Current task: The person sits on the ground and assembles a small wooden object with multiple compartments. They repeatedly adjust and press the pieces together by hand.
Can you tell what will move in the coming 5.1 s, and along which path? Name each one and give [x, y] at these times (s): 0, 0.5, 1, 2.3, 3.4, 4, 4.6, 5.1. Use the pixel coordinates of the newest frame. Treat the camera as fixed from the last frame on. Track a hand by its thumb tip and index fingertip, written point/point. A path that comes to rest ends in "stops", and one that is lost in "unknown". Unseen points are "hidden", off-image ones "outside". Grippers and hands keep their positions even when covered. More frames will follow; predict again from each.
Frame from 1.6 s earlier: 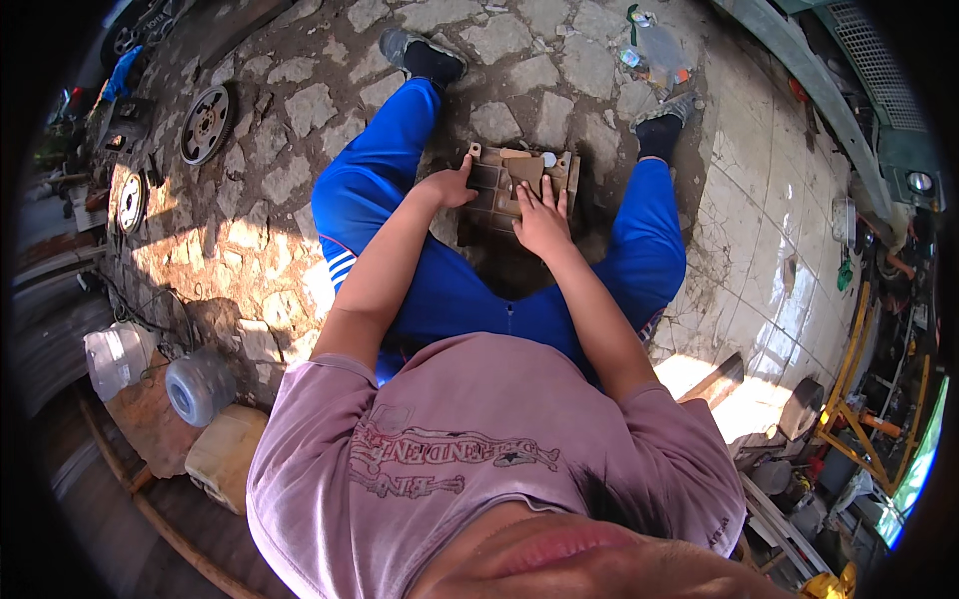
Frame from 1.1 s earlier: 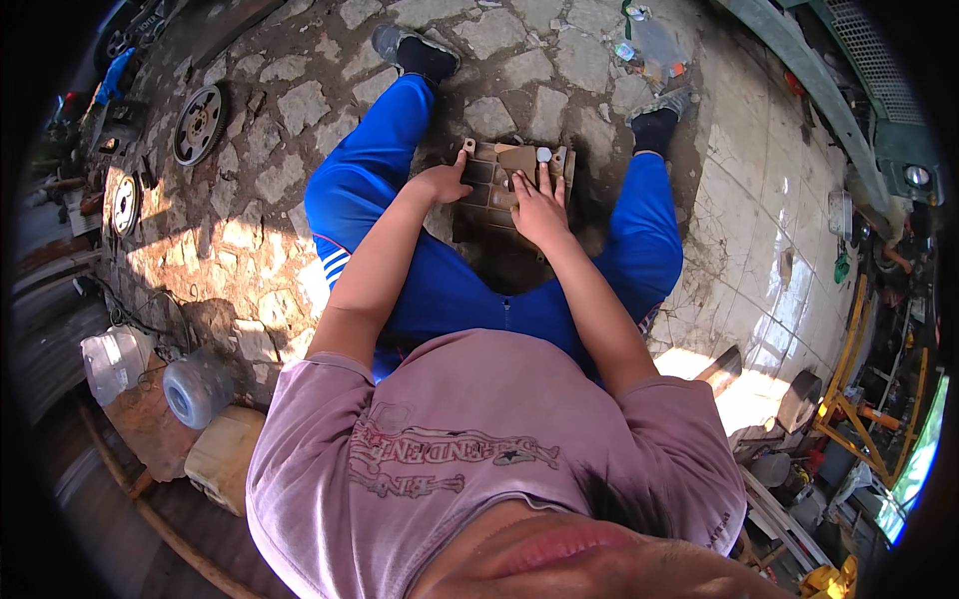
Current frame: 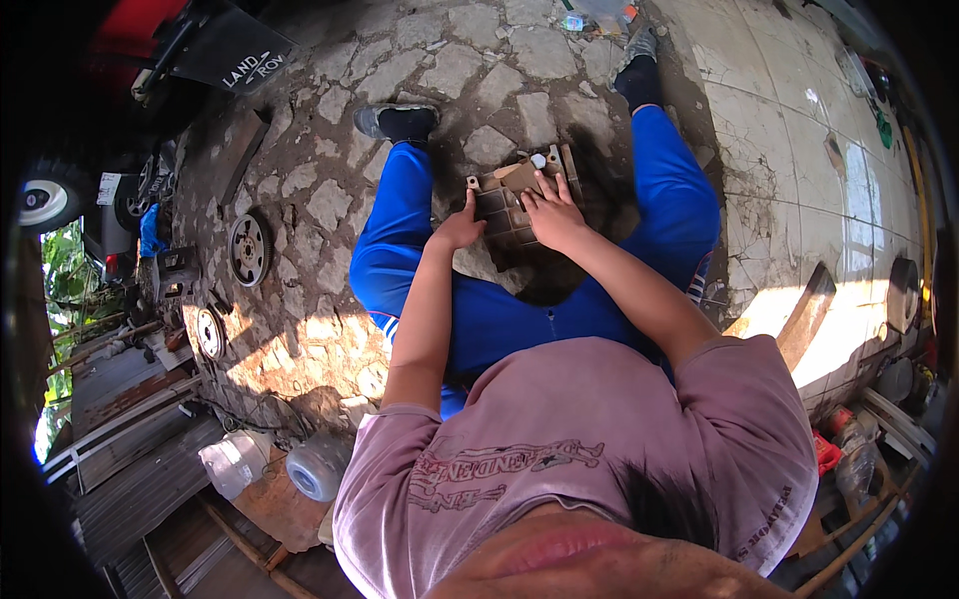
brown sandpaper sheet: [521, 180] [519, 186] [532, 187] [551, 187] [541, 193] [547, 184] stops
right hand: [533, 218]/[526, 190] [529, 221]/[522, 190] [537, 223]/[529, 192] [548, 229]/[545, 195] [545, 235]/[540, 202] [551, 225]/[546, 188] [551, 223]/[548, 187] [548, 217]/[542, 182]

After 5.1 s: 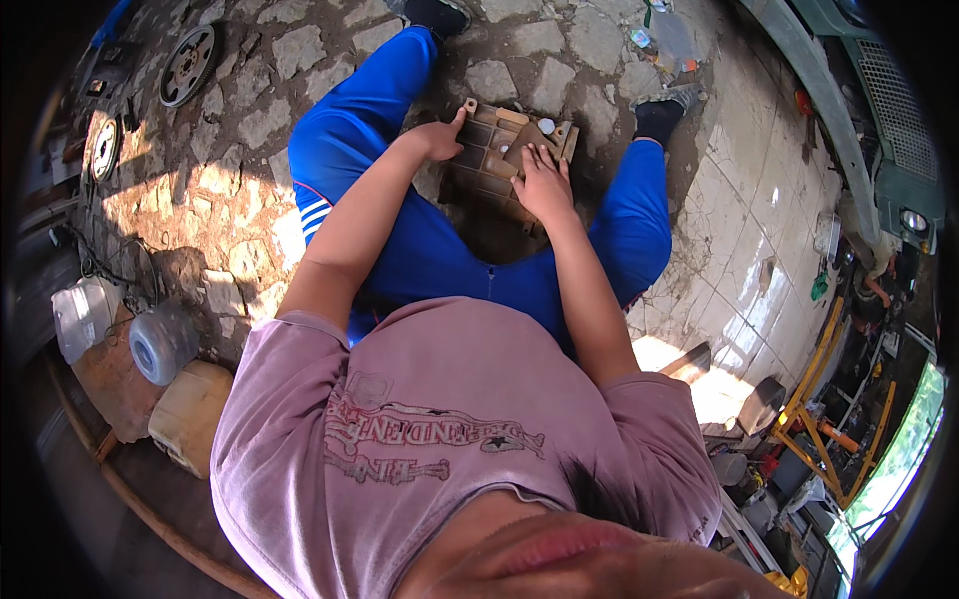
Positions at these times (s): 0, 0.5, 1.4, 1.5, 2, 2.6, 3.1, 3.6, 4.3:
brown sandpaper sheet: [530, 145] [525, 152] [535, 148] [531, 155] [532, 155] [533, 156] [532, 153] [532, 166] [532, 155]

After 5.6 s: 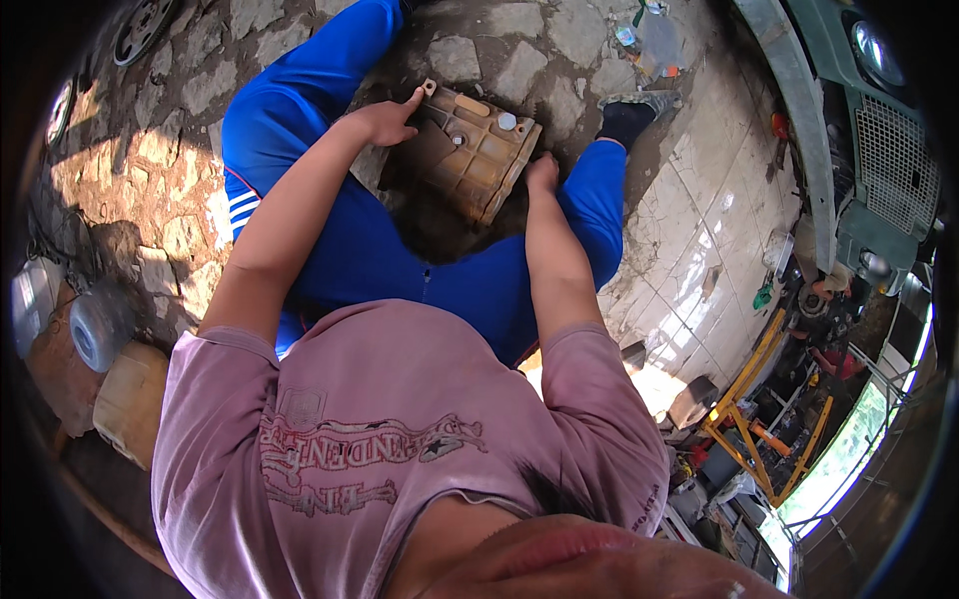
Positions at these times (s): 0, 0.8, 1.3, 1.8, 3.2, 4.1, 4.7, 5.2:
long flat metal blade: hidden [575, 116] [598, 132] [583, 129] [474, 175] [528, 141] [575, 128] [599, 126]
right hand: [523, 160]/[540, 155] [562, 144]/[578, 135] [587, 164]/[610, 146] [581, 162]/[600, 142] [515, 197]/[519, 167] [532, 196]/[534, 171] [561, 169]/[574, 146] [579, 162]/[596, 138]

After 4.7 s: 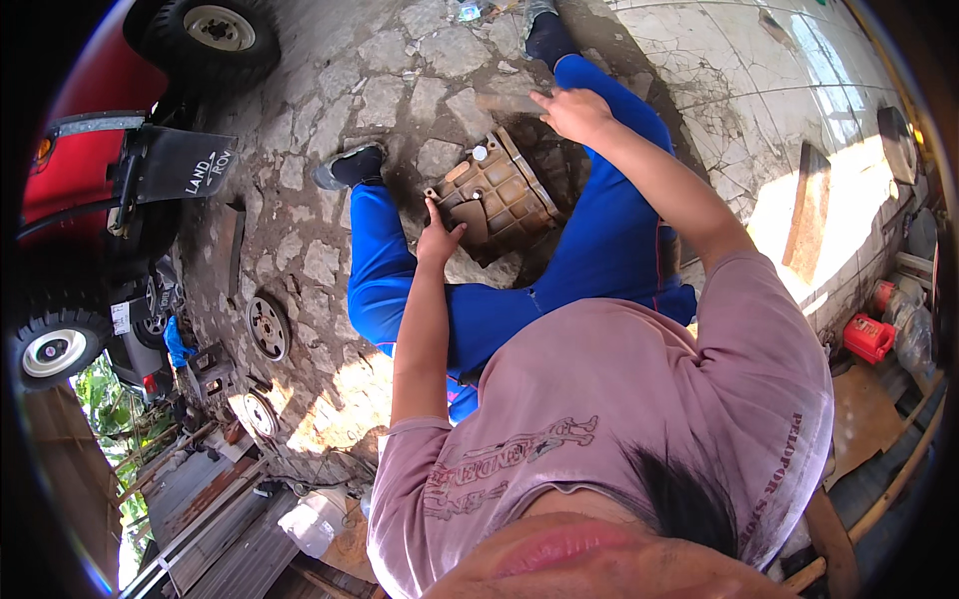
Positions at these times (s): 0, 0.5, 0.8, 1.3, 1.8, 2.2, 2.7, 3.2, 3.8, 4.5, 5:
long flat metal blade: [512, 102] [516, 81] [538, 231] [488, 190] [462, 130] [469, 132] [480, 193] [457, 159] [462, 166] [468, 156] [470, 178]
right hand: [546, 129]/[531, 108] [545, 111]/[530, 86] [565, 210]/[538, 201] [517, 178]/[494, 161] [503, 151]/[486, 126] [512, 153]/[492, 130] [509, 183]/[485, 165] [507, 168]/[480, 155] [501, 174]/[480, 157] [508, 163]/[485, 152] [516, 170]/[489, 155]

